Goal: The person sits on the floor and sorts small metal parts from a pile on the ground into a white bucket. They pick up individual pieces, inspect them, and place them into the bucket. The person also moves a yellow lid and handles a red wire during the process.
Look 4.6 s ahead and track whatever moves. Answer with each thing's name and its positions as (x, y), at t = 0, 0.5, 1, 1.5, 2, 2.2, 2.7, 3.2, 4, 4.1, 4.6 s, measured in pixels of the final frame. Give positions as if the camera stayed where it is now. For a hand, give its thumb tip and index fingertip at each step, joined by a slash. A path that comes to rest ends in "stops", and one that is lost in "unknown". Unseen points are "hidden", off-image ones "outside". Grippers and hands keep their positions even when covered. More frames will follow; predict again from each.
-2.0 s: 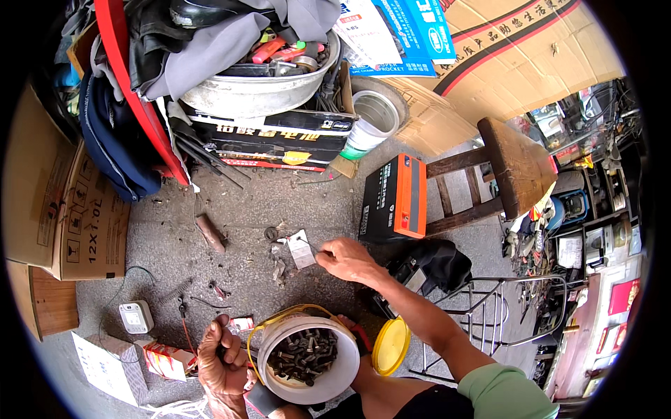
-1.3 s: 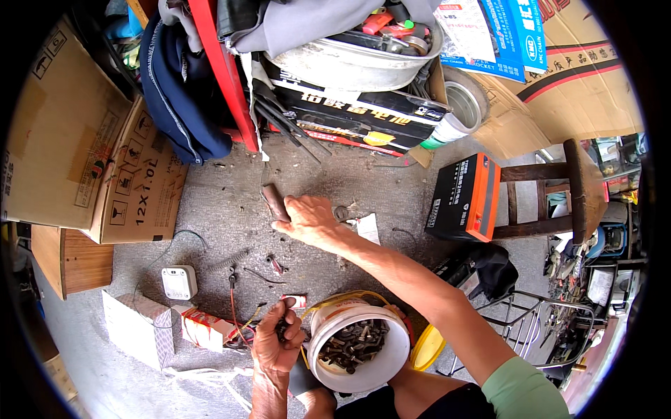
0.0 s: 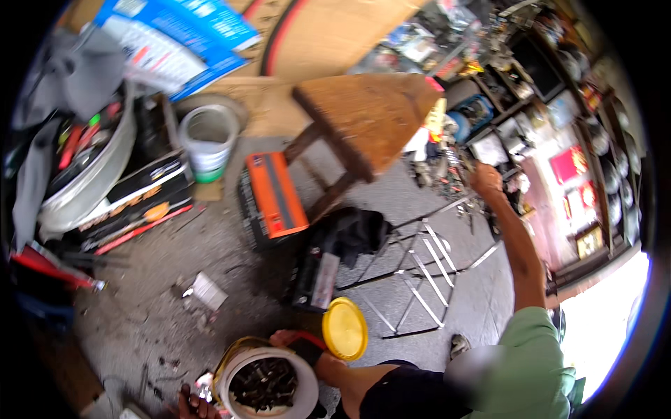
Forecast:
handful of nuts and bolts: (195, 409) (210, 418) (205, 412) (195, 409) (199, 411) (198, 404) (208, 413) (208, 418) (221, 409) (224, 408) outside
dark coiled metal clip: hidden (286, 327) (168, 360) (176, 363) (269, 289) hidden hidden hidden hidden hidden hidden
left hand: (179, 396)/(189, 389) (191, 407)/(197, 397) (186, 404)/(191, 391) (177, 407)/(180, 389) (178, 410)/(181, 396) (174, 401)/(181, 394) (188, 401)/(196, 394) (192, 412)/(193, 402) (183, 410)/(203, 381) (185, 411)/(210, 386) outside/(183, 415)
right hand: (465, 178)/(469, 170) (248, 333)/(253, 333) (165, 357)/(154, 357) (173, 356)/(165, 362) (293, 285)/(283, 277) (438, 193)/(438, 193) (226, 317)/(224, 315) (154, 361)/(151, 356) (225, 319)/(229, 317) (225, 320)/(228, 315) (237, 317)/(239, 311)

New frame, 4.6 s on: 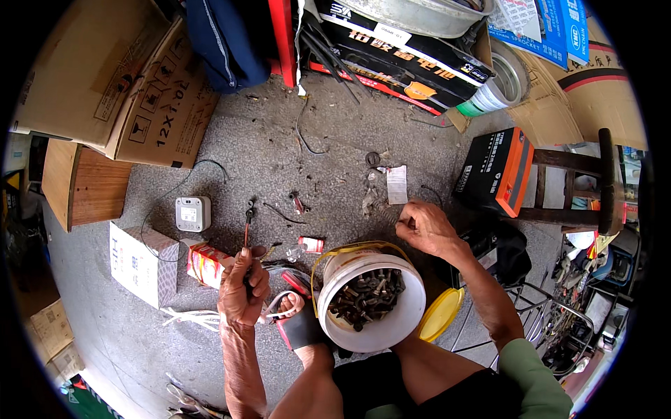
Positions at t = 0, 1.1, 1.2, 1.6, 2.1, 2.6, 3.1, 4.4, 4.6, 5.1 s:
handful of nuts and bolts: (248, 285) hidden hidden hidden hidden (260, 276) (265, 282) (274, 279) (274, 278) (282, 277)
metal ring: (372, 159) (372, 159) (372, 159) (372, 159) (372, 159) (372, 159) (372, 159) (359, 201) (345, 201) (324, 222)
white paper slip: (396, 184) (396, 184) (396, 184) (396, 184) (396, 185) (386, 235) stops
red wire with clip: (246, 235) (252, 239) (261, 235) (235, 244) (225, 241) stops
left hand: (243, 250)/(261, 252) (243, 256)/(251, 258) (248, 255)/(256, 258) (245, 261)/(248, 272) (238, 257)/(247, 259) (250, 248)/(262, 261) (257, 257)/(267, 274) (270, 260)/(288, 252) (271, 259)/(289, 251) (279, 253)/(297, 248)
right hand: (402, 225)/(408, 222) (253, 149)/(257, 142) (256, 140)/(260, 133) (328, 177)/(332, 178) (406, 160)/(409, 155) (388, 204)/(389, 193) (371, 188)/(370, 180) (358, 199)/(343, 195) (356, 201)/(345, 201) (341, 227)/(335, 231)

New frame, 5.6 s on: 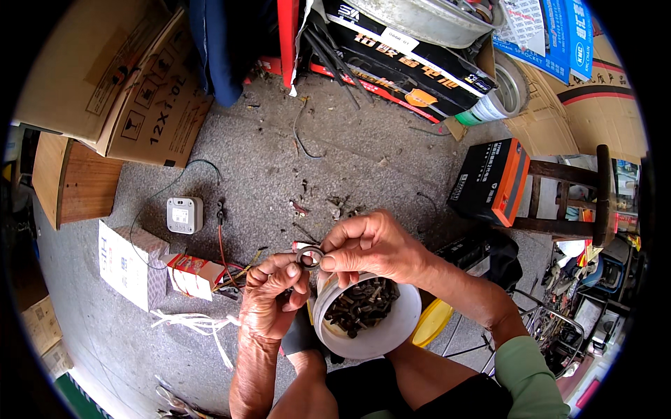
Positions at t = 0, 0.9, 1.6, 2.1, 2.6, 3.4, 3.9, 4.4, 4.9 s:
yellow bucket lid: (432, 323) (432, 323) (426, 328) (454, 317) (394, 193) (255, 107) (279, 222) (287, 236) (370, 169)
handful of nuts and bolts: (286, 294) (294, 297) (273, 292) (264, 306) (263, 302) (258, 293) (246, 290) hidden hidden
left hand: (291, 268)/(301, 261) (296, 268)/(312, 267) (259, 284)/(276, 276) (253, 276)/(262, 303) (253, 270)/(264, 299) (247, 265)/(263, 284) (226, 257)/(246, 264) (264, 268)/(276, 280) (291, 259)/(298, 276)
right hand: (328, 263)/(323, 260) (322, 264)/(327, 260) (433, 310)/(423, 295) (458, 312)/(467, 304) (422, 194)/(427, 201) (277, 131)/(274, 122) (329, 239)/(322, 220) (327, 252)/(340, 241) (404, 160)/(414, 153)

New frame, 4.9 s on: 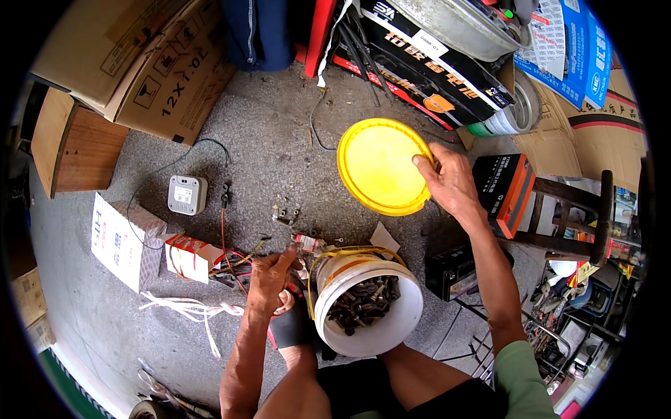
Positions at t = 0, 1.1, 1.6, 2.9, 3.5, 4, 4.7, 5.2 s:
yellow bucket lid: (386, 167) (379, 165) (379, 165) (379, 165) (401, 178) (413, 166) (385, 315) (371, 307)
handful of nuts and bolts: hidden hidden hidden (258, 253) (271, 262) (285, 259) hidden hidden
small red and white packet: (308, 244) (308, 244) (304, 242) hidden (241, 247) stops
left hand: (292, 250)/(297, 268) (236, 250)/(246, 256) (308, 247)/(318, 253) (243, 235)/(264, 228) (250, 234)/(279, 238) (255, 232)/(295, 233) (321, 341)/(316, 337) (328, 339)/(308, 340)
right hand: (417, 161)/(426, 156) (309, 203)/(308, 199) (296, 216)/(300, 216) (281, 215)/(280, 213) (390, 215)/(393, 207) (416, 207)/(418, 201) (441, 302)/(433, 298) (419, 295)/(420, 281)

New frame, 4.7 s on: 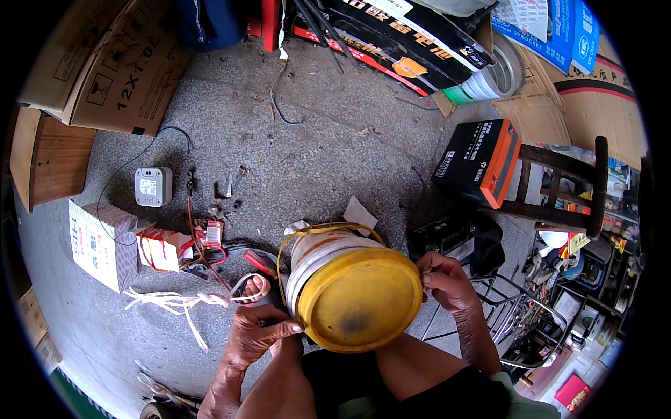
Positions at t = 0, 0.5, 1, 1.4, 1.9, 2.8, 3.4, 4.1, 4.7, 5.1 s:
white plastic bucket: (351, 291) (340, 285) (342, 285) (304, 191) (234, 74) (239, 70) stops
yellow bucket lid: (360, 300) (344, 292) (346, 293) (314, 183) (231, 63) stops
black and orange battery box: (477, 162) (477, 162) (477, 162) (477, 162) (477, 162) (477, 162) (477, 159) (455, 144) stops
left hand: (298, 328)/(293, 324) (306, 325)/(286, 327) (318, 337)/(312, 329) (249, 235)/(244, 256) (163, 120)/(177, 157) (236, 243)/(245, 271) (243, 252)/(250, 278) (271, 244)/(277, 268) (255, 247)/(285, 238) (259, 239)/(284, 239)
right hand: (425, 281)/(417, 277) (400, 275)/(401, 258) (369, 313)/(361, 287) (334, 215)/(331, 198) (295, 115)/(294, 137) (431, 261)/(448, 215) (485, 147)/(517, 140) (419, 161)/(430, 130) (369, 150)/(368, 145) (324, 247)/(324, 232)

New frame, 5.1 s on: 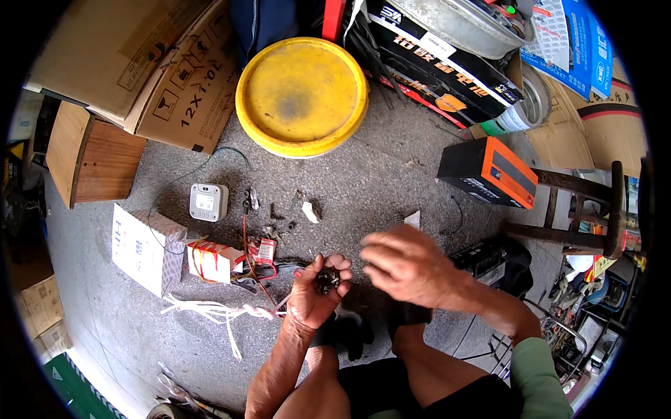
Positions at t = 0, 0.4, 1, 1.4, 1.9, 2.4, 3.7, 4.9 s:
yellow bucket lid: (302, 97) (302, 97) (302, 97) (302, 97) (302, 97) (304, 97) (284, 98) (299, 96)
handful of nuts and bolts: (326, 280) (279, 269) (314, 298) (297, 286) (303, 286) hidden hidden hidden
left hand: (312, 259)/(335, 260) (275, 242)/(286, 251) (309, 273)/(323, 284) (292, 261)/(308, 272) (299, 260)/(312, 272) (241, 169)/(272, 188) (223, 201)/(243, 215) (224, 190)/(235, 205)
right hand: (376, 267)/(378, 254) (491, 194)/(515, 149) (270, 222)/(268, 214) (287, 213)/(278, 207) (294, 222)/(280, 209) (351, 112)/(368, 135) (327, 68)/(337, 87) (369, 137)/(378, 114)

